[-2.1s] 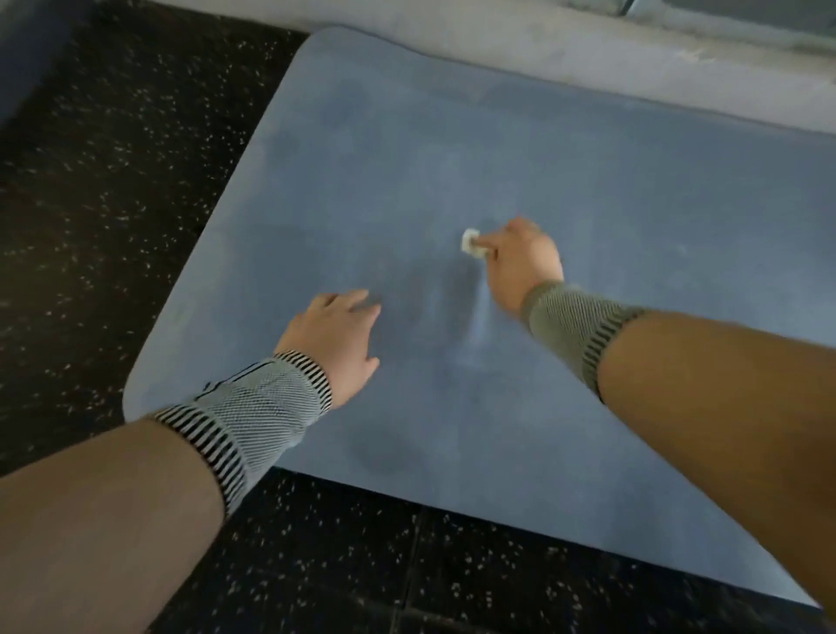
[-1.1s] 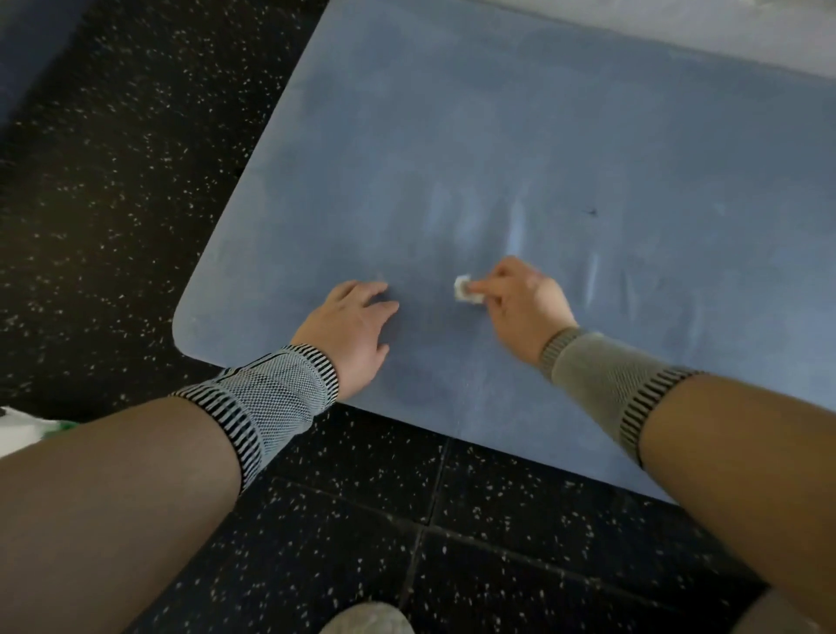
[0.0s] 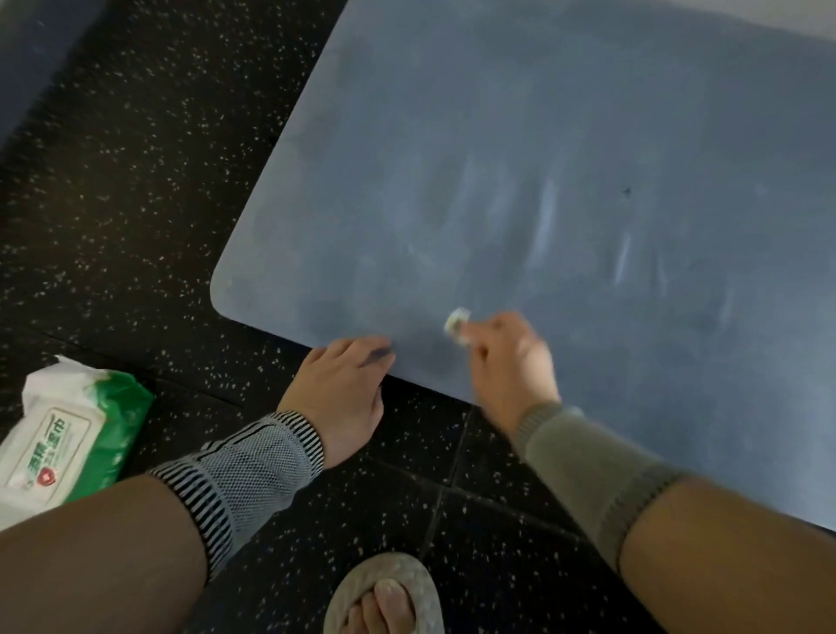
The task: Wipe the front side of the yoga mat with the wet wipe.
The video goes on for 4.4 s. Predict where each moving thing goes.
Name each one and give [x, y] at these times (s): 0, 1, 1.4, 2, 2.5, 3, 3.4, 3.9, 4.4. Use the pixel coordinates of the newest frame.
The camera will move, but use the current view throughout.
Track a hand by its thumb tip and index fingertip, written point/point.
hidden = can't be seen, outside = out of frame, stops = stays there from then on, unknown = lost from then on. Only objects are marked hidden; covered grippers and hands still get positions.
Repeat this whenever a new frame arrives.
crumpled white wet wipe: [457, 325] [449, 272] [453, 236] [389, 303] [377, 325] [509, 417] [433, 303] [433, 283] [424, 224]
left hand: [383, 388]/[392, 347] [361, 380]/[377, 349] [353, 377]/[369, 348] [349, 375]/[366, 345] [348, 368]/[357, 343] [373, 362]/[391, 339] [380, 332]/[390, 286] [396, 288]/[404, 247] [396, 254]/[400, 216]
right hand: [479, 338]/[465, 323] [456, 276]/[455, 276] [470, 242]/[457, 230] [403, 304]/[393, 302] [395, 324]/[372, 318] [496, 403]/[495, 417] [443, 309]/[432, 308] [431, 282]/[450, 282] [420, 221]/[437, 222]

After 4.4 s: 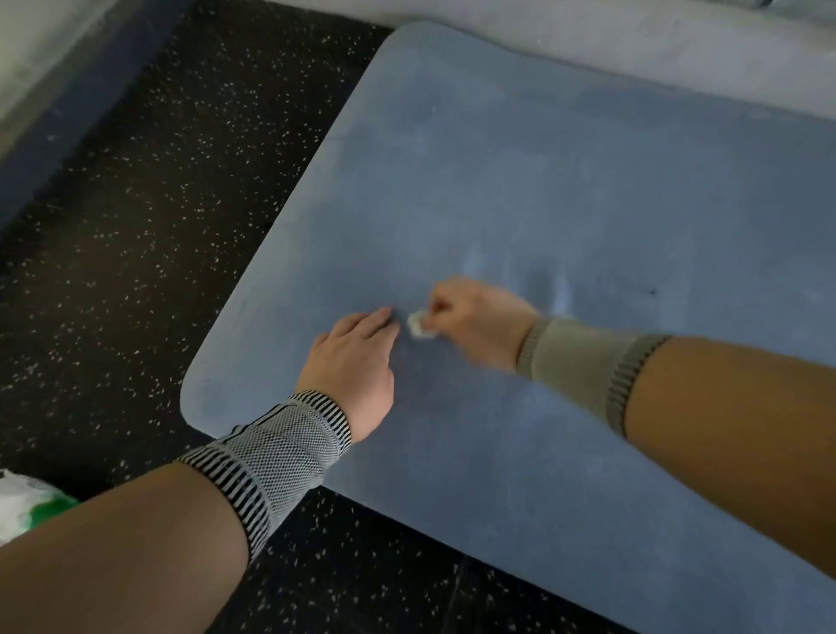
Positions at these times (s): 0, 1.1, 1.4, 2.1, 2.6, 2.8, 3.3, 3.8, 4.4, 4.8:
crumpled white wet wipe: [419, 324] [457, 265] [477, 230] [450, 276] [447, 277] [486, 202] [525, 177] [506, 169] [484, 192] [509, 189]
left hand: [387, 355]/[395, 311] [430, 282]/[426, 227] [429, 280]/[427, 230] [417, 289]/[427, 232] [418, 284]/[427, 232] [415, 276]/[427, 236] [458, 209]/[464, 165] [461, 209]/[466, 163] [454, 168]/[465, 155] [480, 160]/[471, 124]
right hand: [415, 322]/[435, 322] [454, 272]/[476, 277] [481, 235]/[486, 240] [463, 274]/[452, 279] [457, 275]/[456, 286] [489, 213]/[498, 208] [529, 185]/[524, 190] [521, 171]/[510, 179] [491, 202]/[493, 210] [522, 194]/[515, 202]

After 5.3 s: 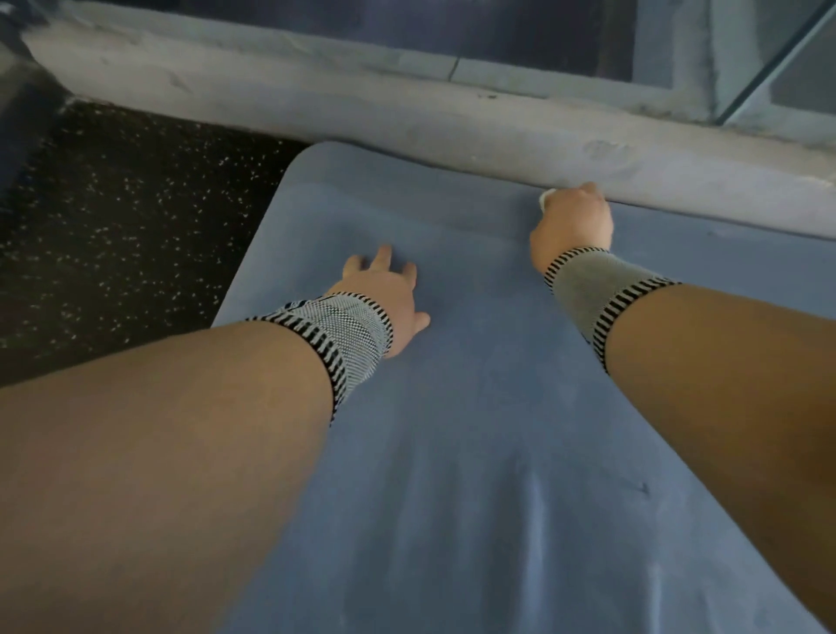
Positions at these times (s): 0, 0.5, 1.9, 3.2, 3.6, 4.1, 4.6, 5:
crumpled white wet wipe: [547, 199] [482, 185] [421, 214] [438, 277] [404, 267] [384, 227] [345, 272] [343, 234]
left hand: [422, 307]/[404, 256] [418, 315]/[410, 254] [418, 317]/[407, 255] [373, 363]/[334, 283] [368, 378]/[337, 283] stops
right hand: [557, 222]/[547, 220] [498, 201]/[486, 197] [445, 215]/[420, 204] [450, 296]/[441, 287] [426, 268]/[416, 264] [401, 228]/[384, 225] [363, 266]/[346, 264] [361, 234]/[342, 228]

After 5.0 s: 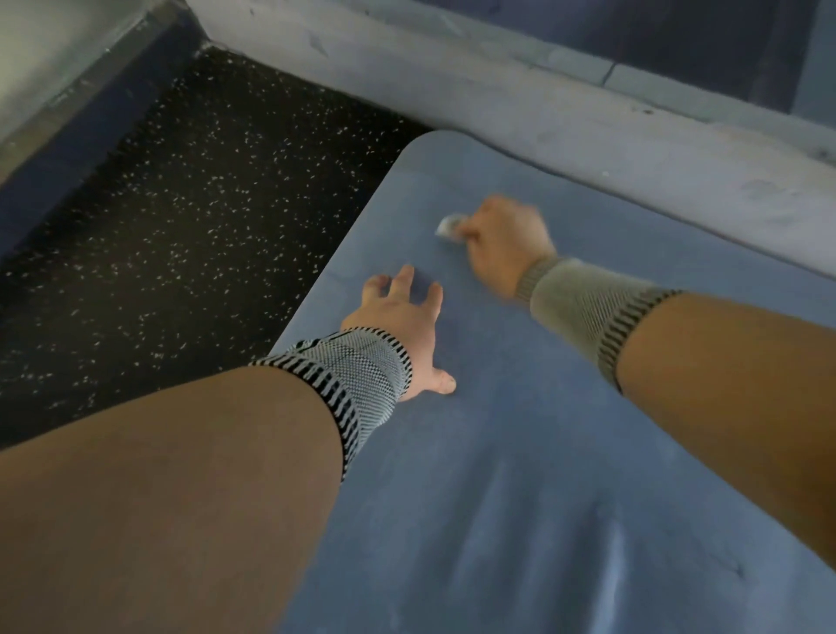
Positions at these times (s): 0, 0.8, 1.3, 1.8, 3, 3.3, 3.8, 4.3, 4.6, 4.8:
crumpled white wet wipe: [451, 227] [446, 180] [388, 235] [403, 177] [436, 271] [486, 309] [537, 308] [539, 333] [451, 413] [513, 323]
left hand: [453, 380]/[437, 278] [453, 381]/[436, 279] [453, 381]/[436, 279] [456, 379]/[437, 279] [453, 381]/[435, 277] [452, 379]/[436, 275] [365, 519]/[369, 410] stops
right hand: [470, 232]/[450, 221] [465, 193]/[448, 182] [408, 224]/[391, 225] [431, 174]/[409, 168] [454, 270]/[436, 267] [511, 300]/[489, 298] [563, 322]/[534, 300] [550, 336]/[562, 320] [481, 411]/[456, 394] [537, 341]/[527, 327]

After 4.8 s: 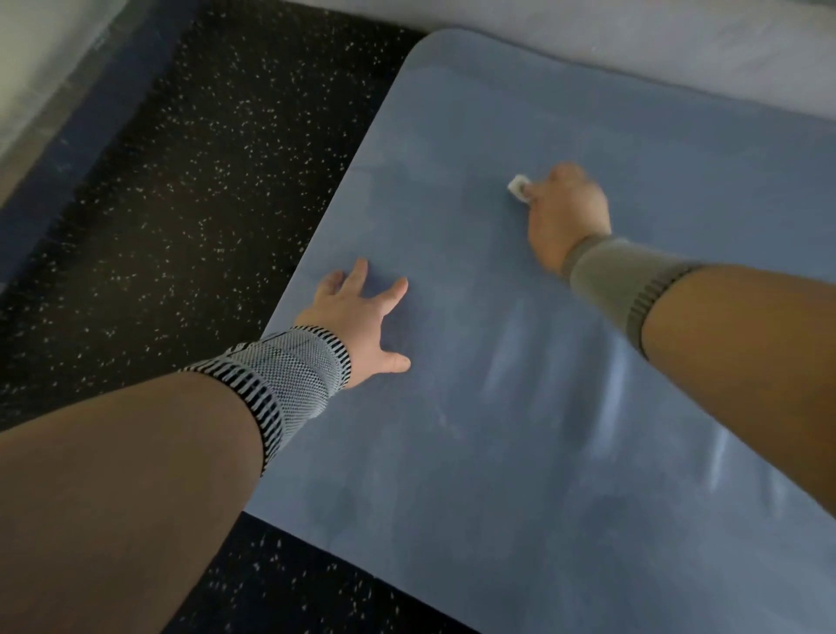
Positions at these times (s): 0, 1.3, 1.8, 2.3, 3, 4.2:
crumpled white wet wipe: [520, 188] [480, 160] [453, 170] [404, 202] [404, 140] [342, 158]
right hand: [542, 197]/[532, 193] [495, 164]/[498, 154] [464, 181]/[471, 180] [419, 211]/[420, 211] [424, 136]/[416, 122] [365, 154]/[352, 147]

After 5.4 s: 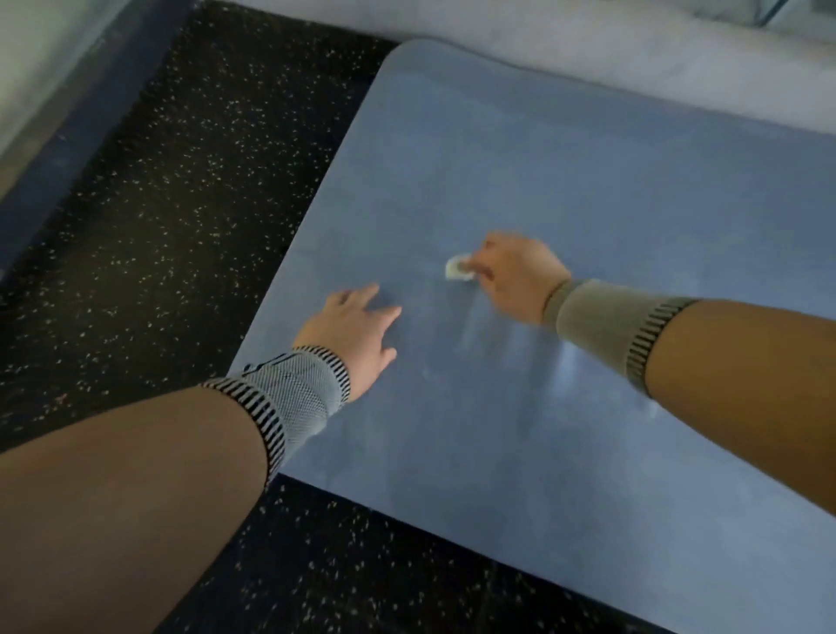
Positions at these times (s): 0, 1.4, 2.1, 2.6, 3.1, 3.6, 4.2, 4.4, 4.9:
crumpled white wet wipe: [458, 268] [430, 256] [372, 264] [353, 262] [286, 304] [276, 263] [247, 350] [252, 295] [234, 350]
left hand: [395, 345]/[397, 298] [354, 411]/[392, 348] [317, 408]/[340, 337] [319, 408]/[336, 336] [319, 407]/[335, 335] [317, 406]/[334, 336] [220, 349]/[245, 337] [200, 352]/[222, 334] [188, 394]/[204, 364]
right hand: [475, 264]/[459, 259] [434, 257]/[440, 257] [386, 266]/[375, 258] [356, 271]/[366, 287] [284, 308]/[287, 307] [283, 257]/[285, 252] [256, 363]/[253, 363] [253, 311]/[278, 312] [247, 361]/[246, 358]

